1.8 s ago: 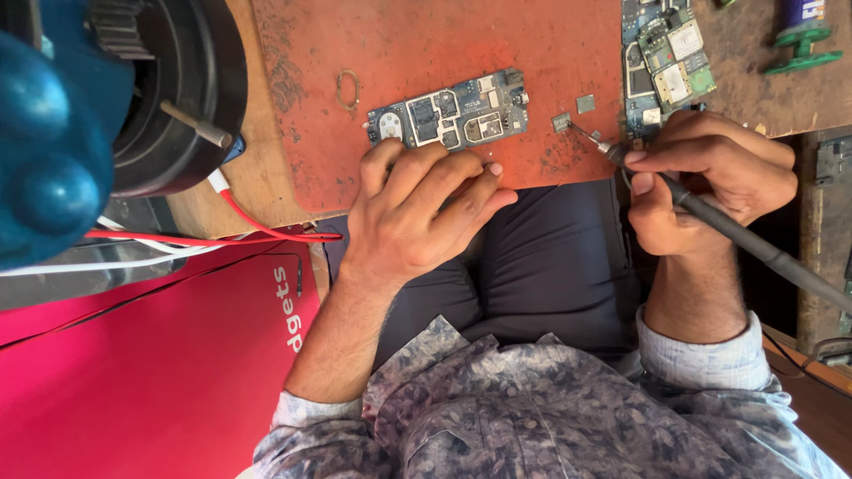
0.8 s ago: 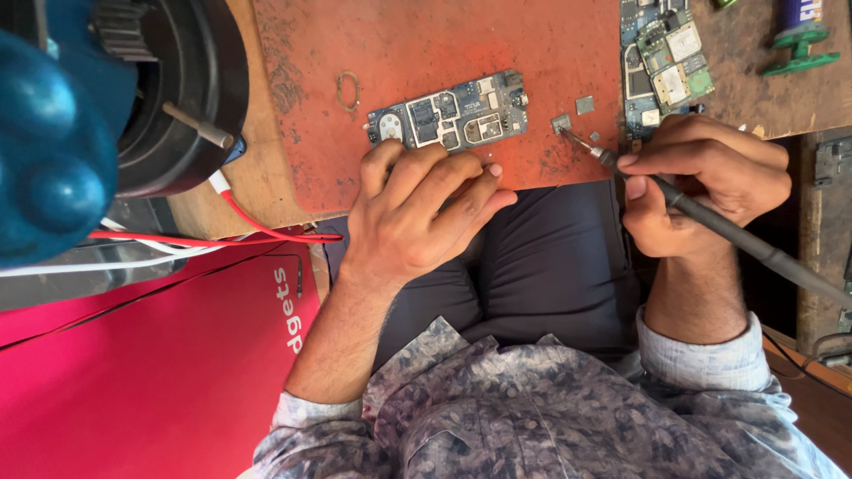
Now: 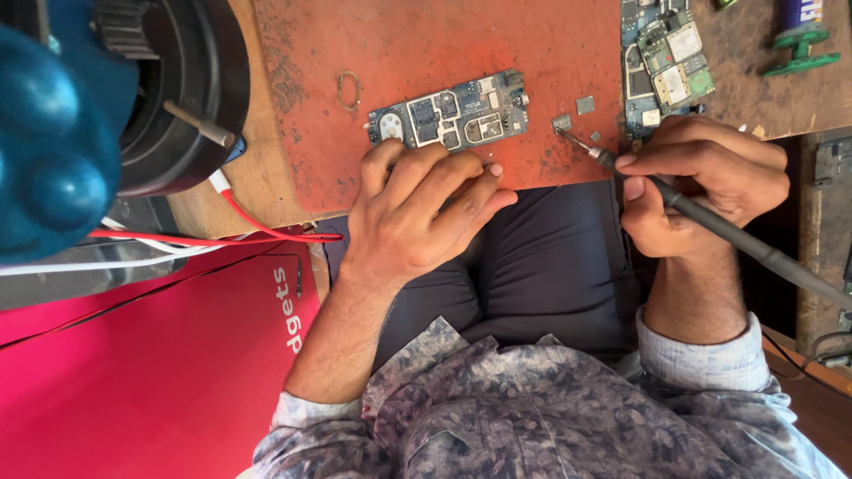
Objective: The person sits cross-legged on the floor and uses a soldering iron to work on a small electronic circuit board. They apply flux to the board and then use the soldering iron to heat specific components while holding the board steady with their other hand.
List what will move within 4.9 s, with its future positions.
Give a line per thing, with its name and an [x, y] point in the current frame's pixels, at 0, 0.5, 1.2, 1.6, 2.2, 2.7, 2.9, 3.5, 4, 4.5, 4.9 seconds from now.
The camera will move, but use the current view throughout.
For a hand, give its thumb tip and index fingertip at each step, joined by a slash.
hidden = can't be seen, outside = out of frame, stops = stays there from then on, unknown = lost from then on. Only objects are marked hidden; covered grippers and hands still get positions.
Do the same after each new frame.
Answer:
soldering iron: [722, 226] [726, 221] [728, 222] [725, 220] [729, 225] [731, 223] [729, 224] [727, 215] [716, 209] [714, 195] [735, 193]
right hand: [623, 168]/[632, 152] [636, 156]/[644, 146] [635, 156]/[644, 144] [636, 157]/[642, 145] [637, 166]/[642, 152] [641, 167]/[646, 152] [637, 168]/[643, 153] [643, 156]/[652, 141] [630, 134]/[638, 124] [639, 125]/[654, 109] [652, 120]/[658, 112]

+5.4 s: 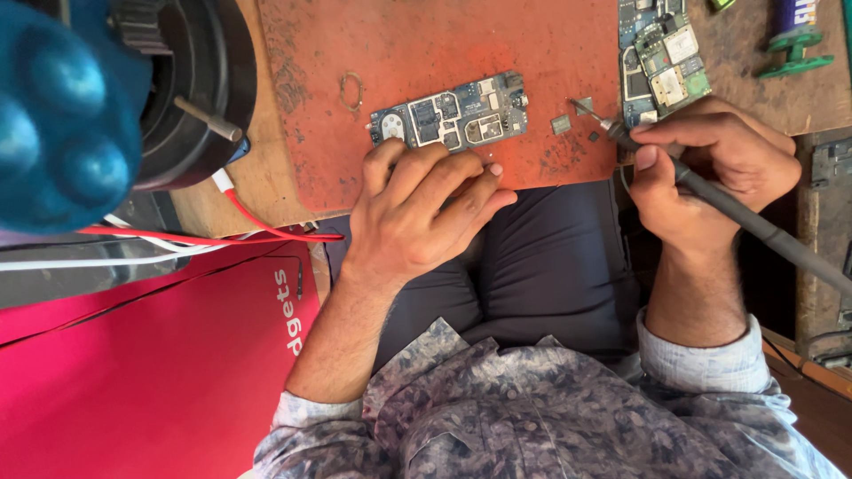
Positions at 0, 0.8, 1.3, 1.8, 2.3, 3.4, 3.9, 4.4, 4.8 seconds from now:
right hand: [642, 140]/[649, 128] [646, 141]/[654, 132] [644, 158]/[653, 148] [631, 160]/[639, 149] [631, 160]/[640, 150] [629, 159]/[641, 147] [623, 166]/[629, 148] [631, 159]/[633, 142] [633, 160]/[636, 143]

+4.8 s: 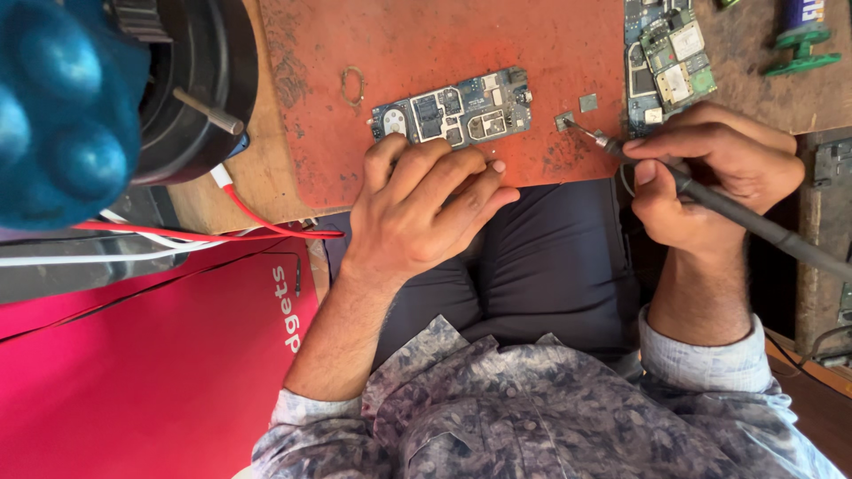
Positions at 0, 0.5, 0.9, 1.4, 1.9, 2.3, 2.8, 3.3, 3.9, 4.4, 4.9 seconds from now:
right hand: [639, 157]/[642, 139] [639, 157]/[642, 140] [636, 154]/[642, 142] [632, 158]/[639, 142] [636, 156]/[640, 142] [636, 156]/[643, 142] [634, 160]/[640, 149] [642, 155]/[647, 148] [653, 151]/[656, 140] [663, 145]/[664, 134] [664, 140]/[666, 130]

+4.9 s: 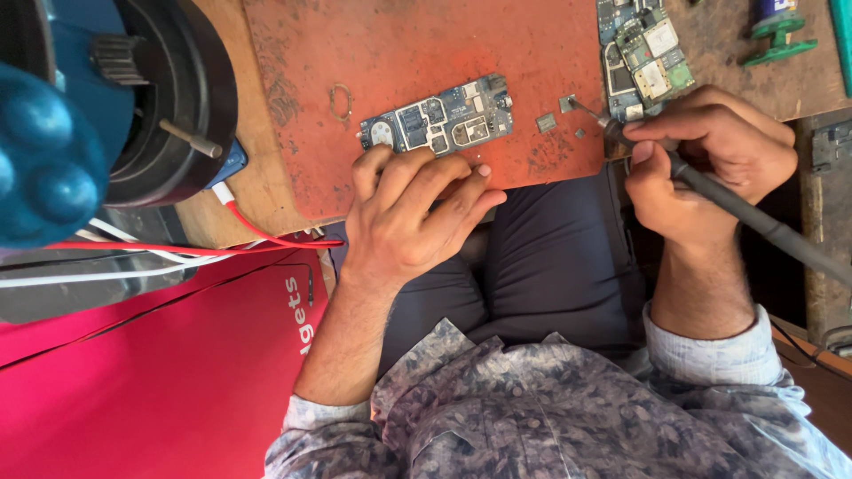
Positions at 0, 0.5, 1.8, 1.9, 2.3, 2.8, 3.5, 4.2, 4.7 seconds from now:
soldering iron: [722, 197] [721, 195] [741, 166] [742, 166] [739, 169] [739, 173] stops
left hand: [500, 191]/[478, 179] [498, 191]/[478, 177] [553, 255]/[523, 130] [555, 256]/[526, 126] [547, 230]/[512, 119] [546, 233]/[516, 126] [448, 111]/[402, 69] [480, 125]/[464, 110] [477, 114]/[473, 106]
right hand: [640, 133]/[641, 123] [642, 134]/[643, 124] [693, 98]/[681, 109] [693, 98]/[680, 110] [689, 100]/[677, 110] [685, 106]/[675, 114] [689, 114]/[680, 117] [684, 116]/[675, 119] [682, 114]/[673, 122]

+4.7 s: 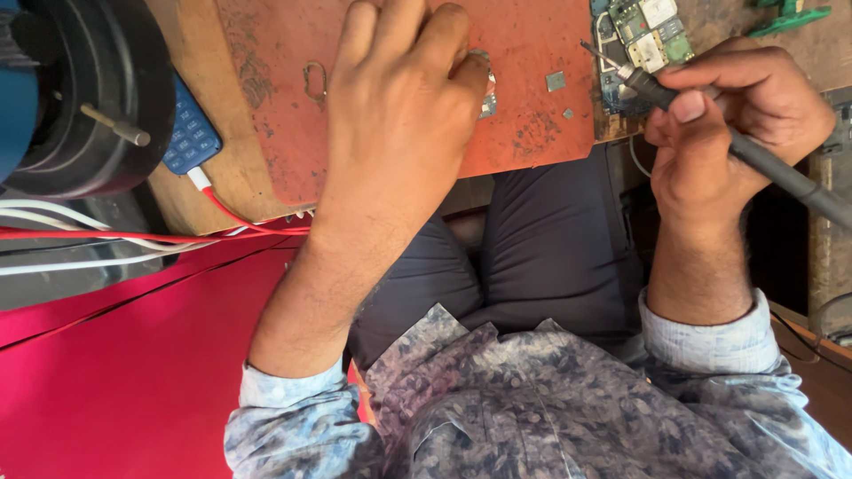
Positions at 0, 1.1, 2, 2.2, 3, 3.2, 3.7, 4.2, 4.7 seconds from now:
soldering iron: [747, 149] [738, 162] [729, 170] [728, 166] [721, 188] [717, 195] [717, 192] stops
blue phone circuit board: [486, 90] [482, 68] [403, 88] stops
left hand: [465, 85]/[460, 76] [459, 127]/[475, 92] [375, 177]/[319, 97] [378, 171]/[331, 91] [416, 132]/[365, 76] [413, 132]/[370, 77] [410, 129]/[377, 83] stops
right hand: [692, 80]/[681, 89] [670, 91]/[667, 91] [659, 117]/[664, 109] [658, 119]/[664, 106] [640, 125]/[645, 118] [629, 132]/[637, 124] [635, 128]/[643, 123] [623, 134]/[631, 121] [618, 133]/[629, 119]

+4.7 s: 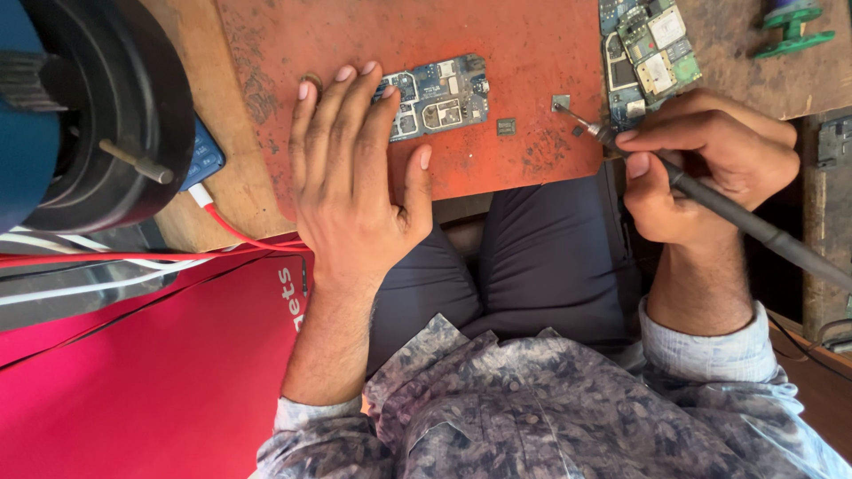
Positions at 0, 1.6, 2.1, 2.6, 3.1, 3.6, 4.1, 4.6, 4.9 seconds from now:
soldering iron: [719, 204] [764, 160] [765, 167] [760, 173] [755, 176] stops
metal tweezers: hidden hidden [446, 116] [473, 109] [479, 113] [486, 121] [450, 156] [467, 170] [463, 164]
right hand: [626, 144]/[637, 130] [735, 94]/[725, 93] [729, 101]/[719, 98] [724, 105]/[712, 96] [711, 111]/[701, 99] [712, 112]/[699, 99] [710, 113]/[699, 97] [706, 113]/[698, 99] [702, 115]/[697, 100]

